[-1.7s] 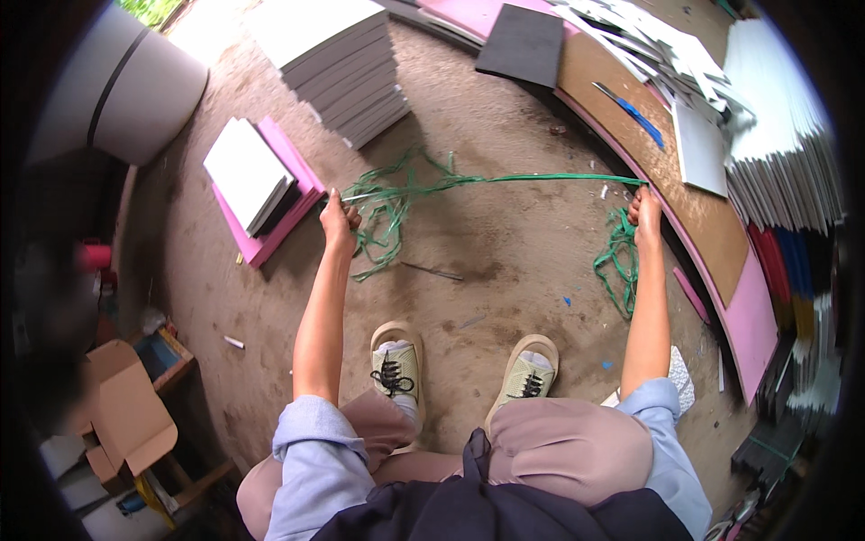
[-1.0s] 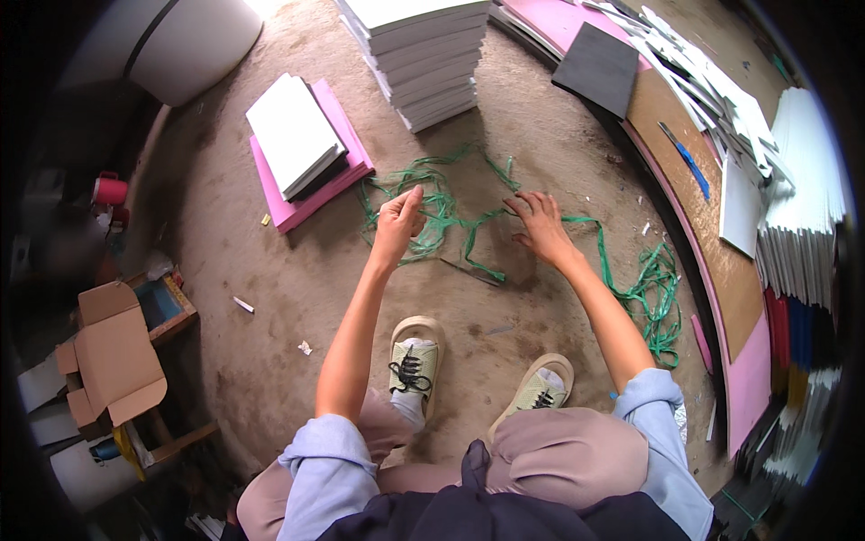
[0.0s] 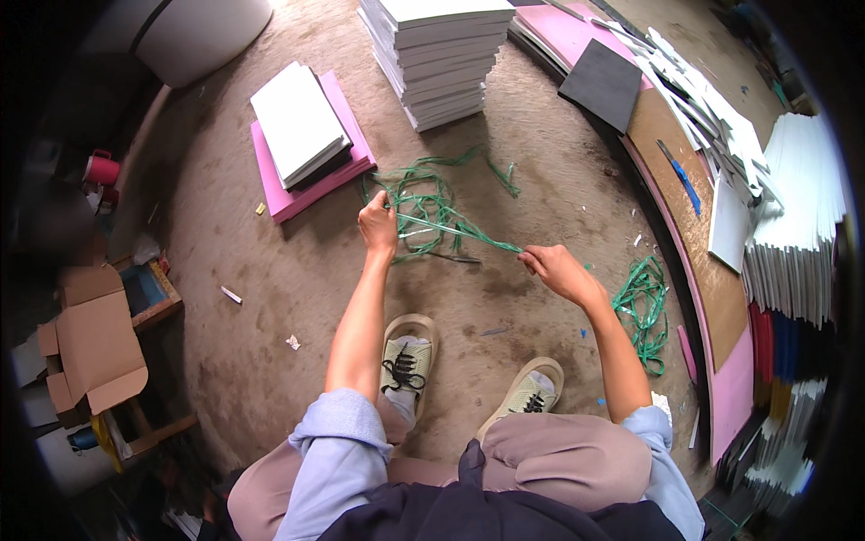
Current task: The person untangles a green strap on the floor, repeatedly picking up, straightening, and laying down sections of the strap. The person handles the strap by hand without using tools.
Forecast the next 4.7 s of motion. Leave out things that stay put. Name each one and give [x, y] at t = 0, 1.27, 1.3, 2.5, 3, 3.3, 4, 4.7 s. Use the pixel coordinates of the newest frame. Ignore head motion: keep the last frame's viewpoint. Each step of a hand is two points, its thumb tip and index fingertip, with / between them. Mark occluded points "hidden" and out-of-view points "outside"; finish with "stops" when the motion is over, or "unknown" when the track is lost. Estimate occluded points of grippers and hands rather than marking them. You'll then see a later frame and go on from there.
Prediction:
green plastic strap: [639, 308] [653, 311] [652, 312] [658, 311] [658, 311] [657, 311] [657, 313] [638, 298]
tangled green strap strands: [424, 211] [450, 209] [447, 210] [437, 210] [437, 210] [437, 210] [437, 210] [457, 209]
left hand: [390, 205]/[388, 201] [543, 203]/[534, 208] [536, 199]/[527, 203] [603, 268]/[603, 261] [595, 268]/[596, 259] [590, 263]/[592, 256] [584, 253]/[590, 244] [514, 193]/[514, 173]
right hand: [524, 256]/[530, 262] [597, 277]/[596, 278] [597, 277]/[596, 278] [613, 278]/[617, 271] [616, 276]/[621, 274] [611, 271]/[615, 270] [622, 272]/[622, 273] [676, 270]/[670, 275]

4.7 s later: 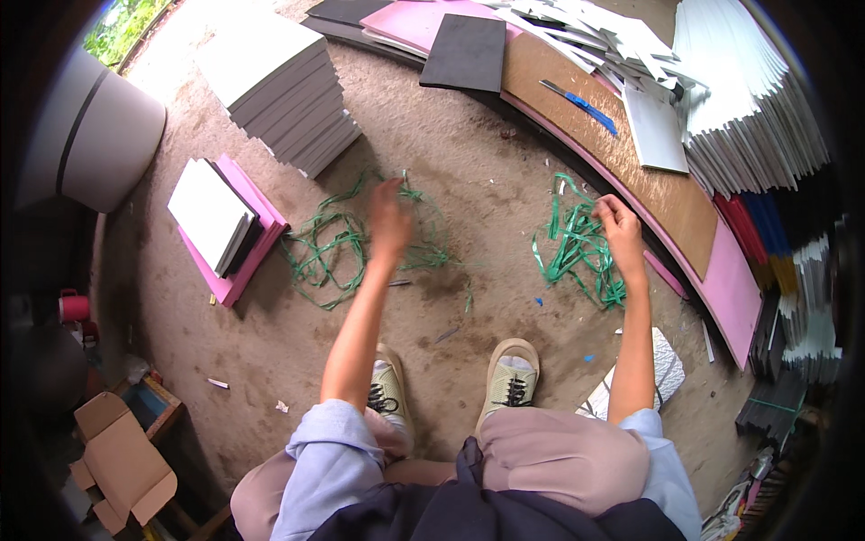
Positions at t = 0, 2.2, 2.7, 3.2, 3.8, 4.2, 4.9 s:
tangled green strap strands: [345, 243] [364, 256] [546, 111] [556, 114] [689, 100] [711, 197] [694, 214]
left hand: [412, 200]/[404, 181] [363, 257]/[331, 243] [482, 199]/[477, 170] [486, 68]/[491, 82] [543, 124]/[548, 119] [538, 185]/[530, 176] [556, 203]/[553, 197]
right hand: [602, 204]/[599, 211] [396, 243]/[390, 229] [587, 77]/[581, 61] [564, 179]/[583, 136] [709, 98]/[702, 100] [701, 200]/[708, 199] [575, 215]/[576, 192]

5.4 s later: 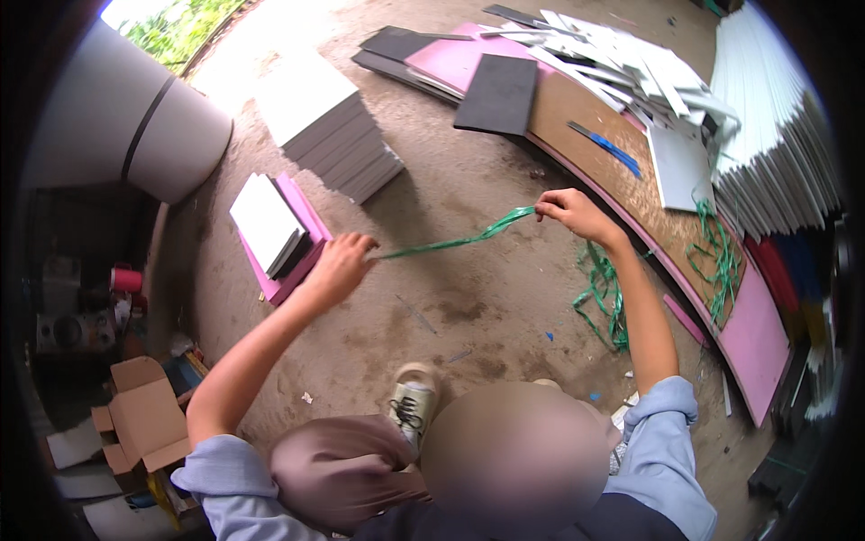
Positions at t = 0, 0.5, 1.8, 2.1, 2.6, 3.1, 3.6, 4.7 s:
green plastic strap: [595, 277] [535, 278] [503, 239] [493, 236] [486, 251] [457, 253] [486, 268] [469, 236]
left hand: [375, 255]/[372, 240] [438, 246]/[438, 250] [496, 270]/[504, 260] [487, 262]/[492, 249] [464, 236]/[476, 236] [330, 216]/[335, 209] [454, 255]/[433, 216] [322, 230]/[328, 236]
right hand: [538, 209]/[540, 219] [478, 252]/[489, 249] [502, 231]/[496, 226] [498, 240]/[492, 230] [504, 249]/[496, 244] [525, 266]/[518, 265] [517, 257]/[512, 260] [613, 227]/[606, 233]

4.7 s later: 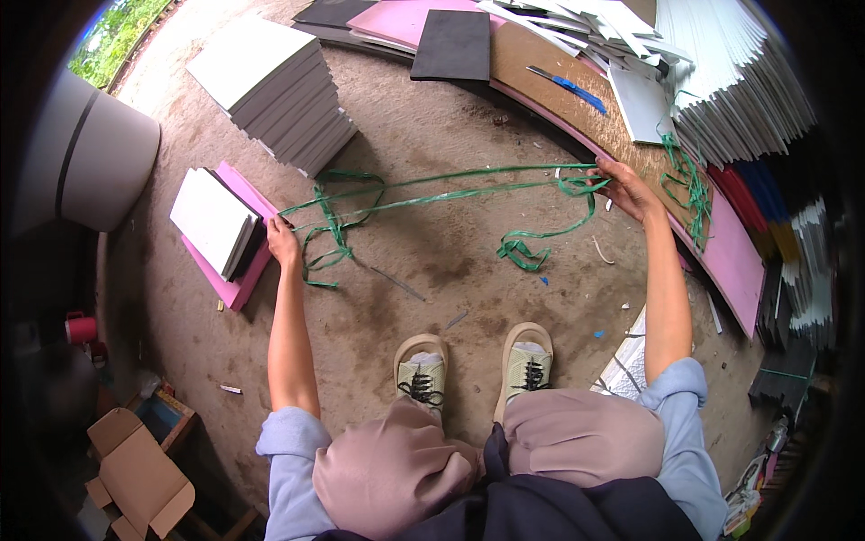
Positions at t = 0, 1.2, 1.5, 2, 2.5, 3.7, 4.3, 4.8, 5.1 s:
green plastic strap: [446, 189] [502, 172] [483, 140] [443, 194] [408, 201] [472, 214] [454, 212] [444, 221] [448, 223]
left hand: [278, 213]/[285, 219] [513, 214]/[509, 207] [413, 152]/[414, 186] [407, 188]/[399, 213] [355, 195]/[358, 219] [492, 226]/[485, 230] [293, 217]/[304, 224] [402, 225]/[394, 221] [452, 238]/[440, 226]
right hand: [600, 160]/[592, 168] [563, 146]/[551, 93] [548, 142]/[550, 102] [524, 139]/[517, 125] [440, 217]/[441, 213] [495, 228]/[497, 215] [623, 214]/[627, 215] [513, 217]/[511, 200] [460, 238]/[463, 221]

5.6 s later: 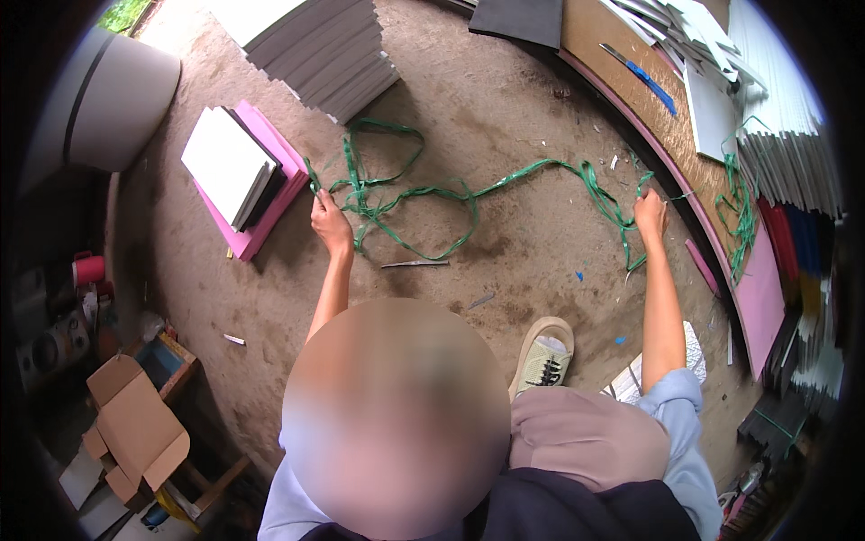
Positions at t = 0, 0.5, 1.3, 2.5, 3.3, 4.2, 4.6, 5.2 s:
green plastic strap: [473, 196] [429, 196] [548, 133] [541, 146] [481, 132] [616, 173] [645, 209] [645, 192]
left hand: [330, 190]/[336, 200] [277, 221]/[295, 230] [417, 173]/[387, 177] [295, 156]/[299, 166] [305, 172]/[302, 190] [342, 213]/[316, 205] [373, 188]/[344, 186] [577, 173]/[559, 161]
right hand: [638, 195]/[646, 190] [487, 195]/[481, 181] [627, 162]/[623, 157] [689, 179]/[683, 177] [487, 145]/[505, 117] [676, 136]/[666, 142] [699, 125]/[689, 132] [731, 152]/[720, 158]

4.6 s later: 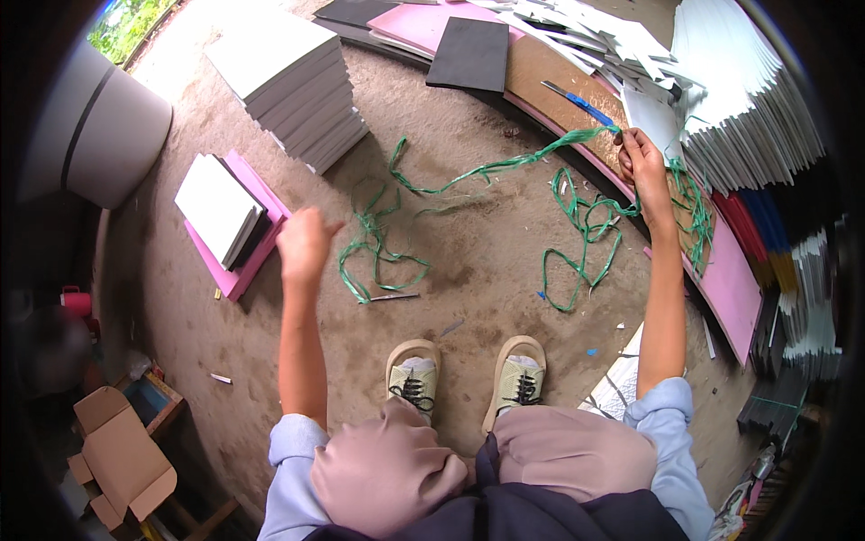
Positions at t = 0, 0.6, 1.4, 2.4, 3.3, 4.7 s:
green plastic strap: [588, 216] [585, 202] [566, 224] [549, 222] [579, 228] [570, 232]
thin green strap strand: [374, 250] [368, 241] [368, 241] [359, 241] [355, 255] [402, 241]
left hand: [351, 224]/[326, 223] [527, 199]/[511, 191] [454, 167]/[443, 194] [299, 178]/[306, 194] [224, 251]/[227, 259] [390, 233]/[386, 241]
right hand: [625, 133]/[618, 141] [652, 146]/[644, 154] [489, 217]/[496, 168] [432, 262]/[434, 239] [609, 196]/[612, 205] [476, 200]/[473, 206]

